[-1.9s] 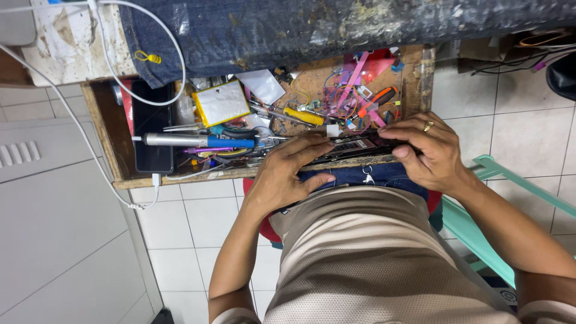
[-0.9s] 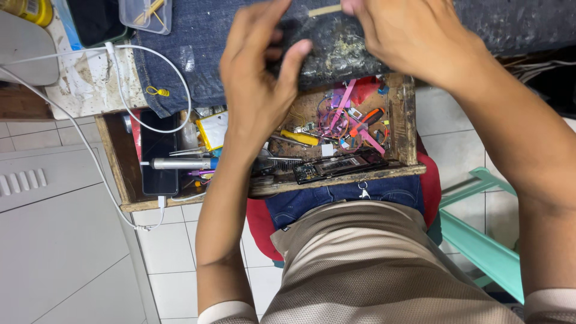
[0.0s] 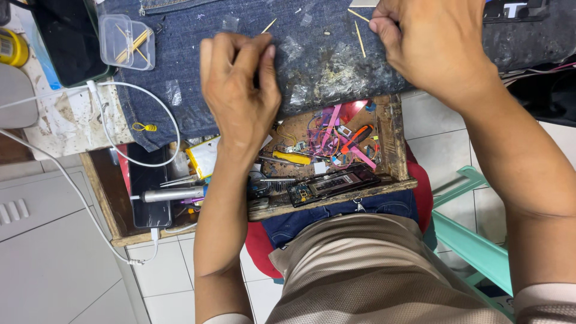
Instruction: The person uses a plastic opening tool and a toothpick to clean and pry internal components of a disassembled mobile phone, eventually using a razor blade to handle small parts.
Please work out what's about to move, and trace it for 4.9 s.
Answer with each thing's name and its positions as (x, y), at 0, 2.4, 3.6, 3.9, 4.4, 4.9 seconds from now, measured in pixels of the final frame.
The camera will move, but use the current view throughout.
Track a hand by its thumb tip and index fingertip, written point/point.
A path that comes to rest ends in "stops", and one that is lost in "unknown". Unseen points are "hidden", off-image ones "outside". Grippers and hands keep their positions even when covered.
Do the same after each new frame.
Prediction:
wooden toothpick: (268, 26) (258, 44) stops
wooden toothpick: (359, 15) (314, 76) (322, 76) (324, 74) (318, 81) (319, 76)
steel razor blade: (364, 4) hidden (331, 51) (326, 52) (318, 58) (336, 53)
left hand: (268, 47)/(265, 35) (315, 79)/(312, 72) stops
right hand: (385, 25)/(386, 23) (389, 39)/(392, 37) (337, 62)/(343, 53) (337, 64)/(342, 55) (331, 69)/(336, 58) (342, 64)/(349, 49)

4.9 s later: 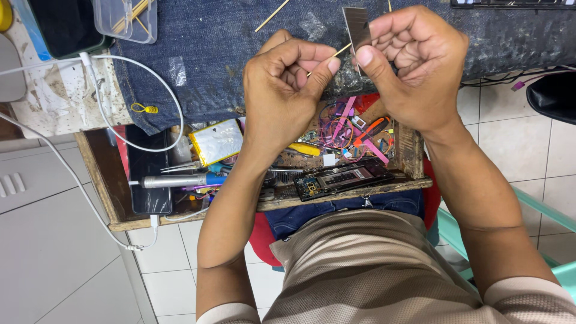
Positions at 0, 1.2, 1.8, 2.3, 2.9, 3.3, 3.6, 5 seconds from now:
steel razor blade: (357, 32) (355, 32) (353, 32) (357, 34) (342, 45) (377, 29) (357, 37) (376, 31)
right hand: (363, 45)/(372, 29) (357, 47)/(364, 31) (353, 49)/(364, 33) (362, 47)/(370, 31) (354, 53)/(361, 38) (373, 38)/(384, 24) (360, 49)/(371, 32) (374, 40)/(387, 30)

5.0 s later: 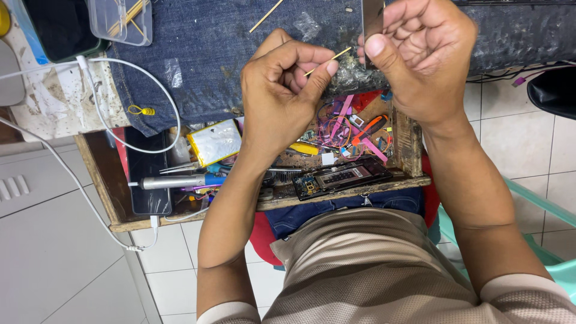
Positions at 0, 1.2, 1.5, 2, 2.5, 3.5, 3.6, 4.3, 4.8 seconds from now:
wooden toothpick: (329, 60) (317, 185) (314, 207) hidden hidden (323, 207) stops
steel razor blade: (373, 29) (323, 105) (357, 144) (385, 126) (384, 124) (333, 201) stops
left hand: (333, 64)/(329, 58) (282, 166)/(280, 159) (312, 213)/(311, 206) (312, 213)/(318, 202) (316, 207)/(317, 200) stops
right hand: (371, 38)/(384, 28) (339, 115)/(339, 105) (368, 148)/(375, 141) (389, 136)/(398, 127) (385, 132)/(395, 126) (336, 212)/(342, 206) stops

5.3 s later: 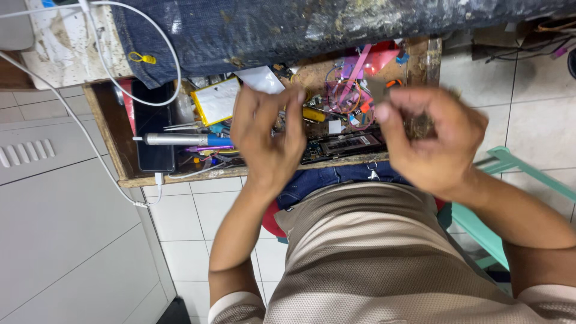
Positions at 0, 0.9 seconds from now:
wooden toothpick: (319, 130) (296, 36)
steel razor blade: (326, 130) (299, 27)
left hand: (298, 100)/(297, 95) (295, 53)/(288, 39)
right hand: (381, 112)/(389, 102) (319, 46)/(314, 28)

